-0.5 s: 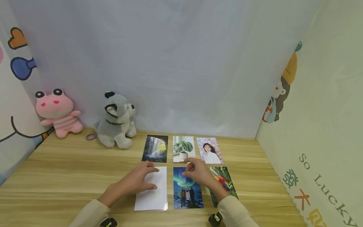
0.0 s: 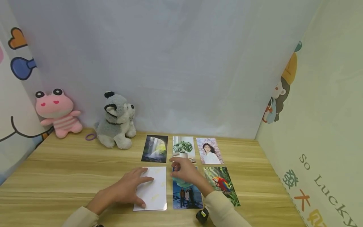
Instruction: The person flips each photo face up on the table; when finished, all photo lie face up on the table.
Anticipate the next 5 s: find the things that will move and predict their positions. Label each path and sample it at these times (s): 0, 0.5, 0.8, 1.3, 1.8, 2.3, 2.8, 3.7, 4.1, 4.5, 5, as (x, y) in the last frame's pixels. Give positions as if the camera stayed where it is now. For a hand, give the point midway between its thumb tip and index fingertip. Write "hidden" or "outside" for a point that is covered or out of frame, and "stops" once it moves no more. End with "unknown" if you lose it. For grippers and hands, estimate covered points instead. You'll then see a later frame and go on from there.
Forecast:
rainforest fern photo: (151, 189) (151, 189) (151, 189) (151, 188) (151, 187) (153, 185) (159, 175) (159, 170) (158, 170) stops
left hand: (150, 188) (149, 190) (149, 189) (149, 189) (149, 188) (155, 184) (163, 181) (161, 168) (160, 165) (159, 163) (157, 161)
right hand: (168, 165) (161, 166) (161, 165) (162, 160) (160, 164) (163, 161) (168, 155) (169, 151) (169, 149) stops

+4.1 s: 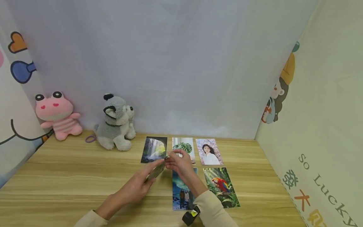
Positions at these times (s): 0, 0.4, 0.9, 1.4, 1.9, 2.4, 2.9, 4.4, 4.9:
rainforest fern photo: (157, 171) (157, 169) (157, 168) (152, 163) (153, 161) (153, 161) (154, 162) (159, 171) (157, 169)
left hand: (159, 166) (158, 164) (156, 162) (148, 154) (144, 152) (145, 153) (146, 152) (147, 160) (145, 159)

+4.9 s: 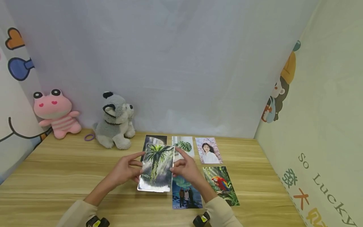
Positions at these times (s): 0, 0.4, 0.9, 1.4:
rainforest fern photo: (157, 168) (154, 176) (150, 186) (147, 188)
left hand: (145, 158) (143, 166) (140, 176) (139, 177)
right hand: (171, 155) (168, 165) (163, 172) (161, 174)

